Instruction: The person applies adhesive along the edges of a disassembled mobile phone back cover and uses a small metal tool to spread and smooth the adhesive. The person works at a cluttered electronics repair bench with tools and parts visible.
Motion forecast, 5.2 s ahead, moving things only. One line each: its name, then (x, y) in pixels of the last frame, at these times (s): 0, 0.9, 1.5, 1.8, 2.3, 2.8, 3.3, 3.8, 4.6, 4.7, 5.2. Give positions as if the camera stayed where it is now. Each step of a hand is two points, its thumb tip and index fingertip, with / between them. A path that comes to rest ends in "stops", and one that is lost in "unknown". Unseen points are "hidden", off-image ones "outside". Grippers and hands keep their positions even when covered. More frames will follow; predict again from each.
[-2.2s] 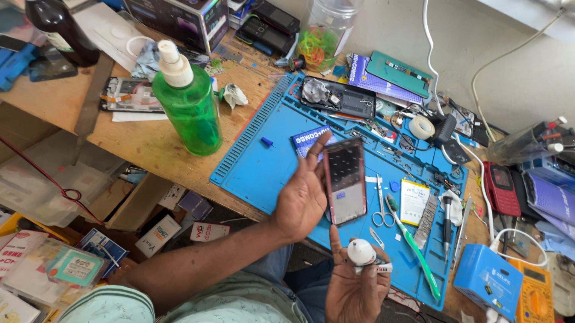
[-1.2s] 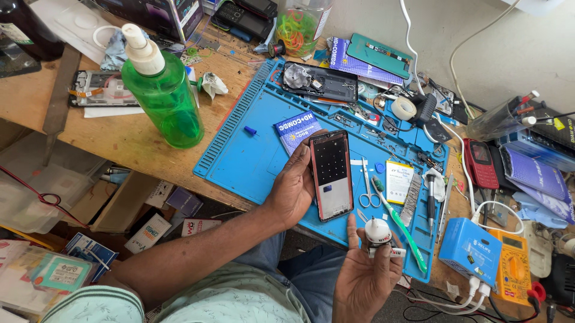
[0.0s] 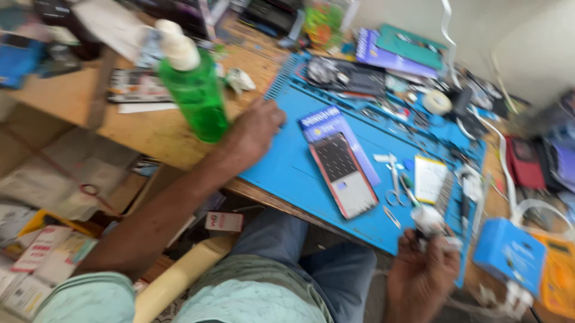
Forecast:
red-edged phone frame: (343, 175) (343, 175) (343, 175) (343, 175) (343, 175) (343, 175) (343, 175) (343, 175) (368, 200) (366, 199) (363, 196)
black and white glue tube: (433, 228) (388, 223) (386, 223) (388, 225) (362, 222) (294, 104) (290, 102) (278, 108) stops
small blue glue cap: (298, 147) (350, 192) (347, 193) (344, 195) (336, 203) (301, 163) (273, 133) (252, 110) stops
small metal scalpel blade: (392, 217) (392, 217) (392, 217) (392, 217) (392, 217) (395, 213) (413, 219) (436, 259) (418, 227) (416, 227) (397, 201)
left hand: (272, 125)/(276, 123) (346, 196)/(355, 191) (343, 196)/(353, 192) (341, 199)/(348, 195) (337, 221)/(354, 192) (290, 102)/(285, 86) (292, 119)/(294, 86) (320, 176)/(378, 131) (337, 216)/(386, 180) (338, 210)/(386, 176) (354, 206)/(379, 183)
right hand: (439, 238)/(439, 226) (391, 229)/(389, 213) (389, 229)/(387, 213) (388, 229)/(392, 215) (356, 227)/(365, 213) (399, 224)/(397, 211) (416, 219)/(416, 212) (426, 269)/(447, 252) (423, 238)/(429, 232) (421, 237)/(427, 231) (402, 205)/(406, 200)

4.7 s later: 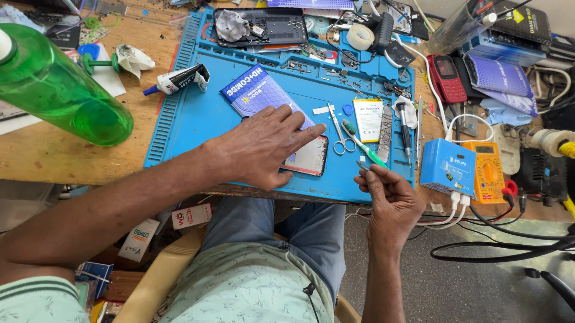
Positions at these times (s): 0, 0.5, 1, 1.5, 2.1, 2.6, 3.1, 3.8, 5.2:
red-edged phone frame: (301, 157) (294, 154) (282, 155) (277, 153) (279, 156) (283, 160) (281, 161) (278, 159) (283, 162)
small metal scalpel blade: (363, 166) (339, 146) (326, 139) (319, 135) stops
left hand: (284, 174)/(321, 124) (296, 166)/(316, 134) (293, 162)/(312, 137) (291, 160)/(311, 137) (292, 161)/(310, 141) (295, 161)/(312, 141) (296, 160)/(314, 139) (292, 159)/(315, 138) (300, 161)/(315, 140)
right hand: (369, 174)/(374, 166) (346, 149)/(347, 142) (333, 142)/(334, 134) (328, 139)/(326, 135) stops

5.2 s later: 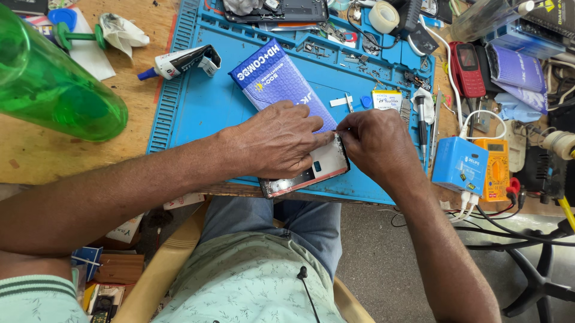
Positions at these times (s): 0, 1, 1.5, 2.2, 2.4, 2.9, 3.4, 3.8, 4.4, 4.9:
small metal scalpel blade: (335, 132) (341, 139) (337, 136) (339, 134) (335, 130) (337, 136) (335, 135) (335, 135) (336, 134) (359, 141)
left hand: (313, 157)/(328, 133) (309, 156)/(331, 133) (309, 156)/(330, 130) (307, 157)/(327, 136) (309, 158)/(328, 136) (309, 159)/(327, 134) (306, 158)/(328, 133) (307, 158)/(327, 135) (306, 154)/(327, 133) (298, 151)/(328, 141)
right hand: (345, 132)/(341, 129) (348, 145)/(346, 136) (344, 144)/(343, 136) (345, 138)/(346, 134) (345, 134)/(344, 129) (343, 144)/(343, 136) (343, 145)/(341, 137) (343, 141)/(341, 134) (342, 139)/(342, 132) (364, 150)/(365, 139)

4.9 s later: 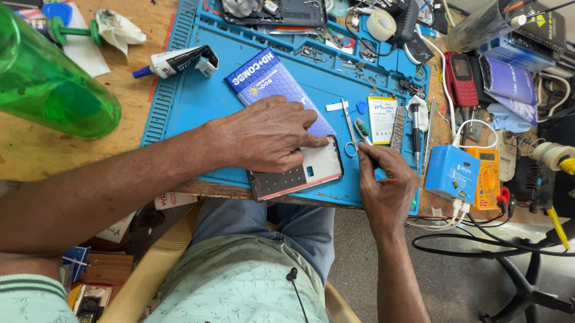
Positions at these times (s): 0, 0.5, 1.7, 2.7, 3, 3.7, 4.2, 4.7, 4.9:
red-edged phone frame: (297, 170) (302, 172) (302, 172) (292, 168) (292, 167) (291, 167) (291, 167) (283, 155) (283, 155)
small metal scalpel blade: (357, 144) (382, 148) hidden hidden hidden hidden hidden hidden hidden
long metal tweezers: (430, 130) (430, 130) hidden (368, 189) (364, 192) (351, 202) (363, 192) (441, 207) (484, 228)
left hand: (296, 153)/(326, 143) (302, 119)/(312, 112) (315, 100)/(330, 74) (297, 151)/(323, 135) (299, 152)/(323, 135) (297, 150)/(321, 132) (297, 149)/(322, 134) (303, 64)/(314, 58) (318, 38)/(313, 25)
right hand: (362, 153)/(362, 143) (390, 155)/(389, 146) (434, 139)/(443, 129) (351, 179)/(355, 171) (345, 179)/(346, 170) (336, 178)/(335, 170) (350, 176)/(351, 171) (425, 186)/(434, 186) (472, 215)/(485, 215)

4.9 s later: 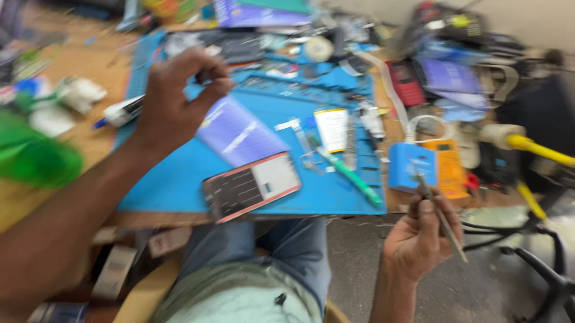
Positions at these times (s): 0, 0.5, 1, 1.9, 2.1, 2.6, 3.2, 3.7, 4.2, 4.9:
small metal scalpel blade: hidden hidden hidden hidden hidden hidden hidden hidden (274, 243) (334, 214)
long metal tweezers: (439, 214) (436, 215) (434, 216) (445, 218) (389, 188) (361, 134) (357, 145) stops
crumpled white tissue: (371, 120) (371, 120) (387, 118) (258, 45) (241, 51) (199, 67) stops
left hand: (235, 82)/(226, 74) (366, 143)/(368, 137) (381, 111)/(383, 109) (262, 51)/(266, 43) (222, 75)/(254, 60) (215, 229)/(192, 150) (207, 235)/(185, 161) (194, 220)/(169, 168) (266, 246)/(259, 238) (215, 236)/(185, 163)
right hand: (428, 204)/(439, 201) (434, 216)/(439, 205) (430, 214)/(436, 204) (438, 201)/(433, 199) (393, 185)/(389, 181) (358, 142)/(360, 134) (305, 166)/(310, 162) (311, 165)/(316, 163) (284, 253)/(284, 239) (338, 200)/(340, 191)

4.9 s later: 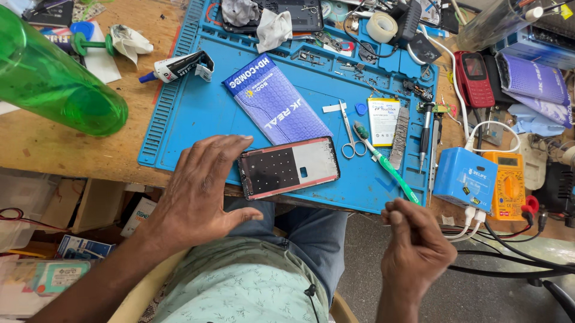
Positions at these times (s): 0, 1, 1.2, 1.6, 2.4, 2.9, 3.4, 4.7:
small metal scalpel blade: (386, 222) (333, 140) (332, 140) (332, 141) (332, 140) (333, 141) (333, 137) (330, 145)
left hand: (260, 218)/(247, 139) (259, 209)/(240, 144) (259, 208)/(240, 145) (259, 207)/(239, 147) (260, 209)/(240, 149) (259, 208)/(239, 150) (259, 210)/(239, 148) (296, 179)/(295, 151)
right hand: (394, 207)/(400, 199) (341, 141)/(341, 134) (341, 142)/(340, 135) (342, 143)/(341, 136) (341, 142)/(340, 136) (341, 142)/(339, 136) (342, 140)/(342, 135) (336, 153)/(336, 141)

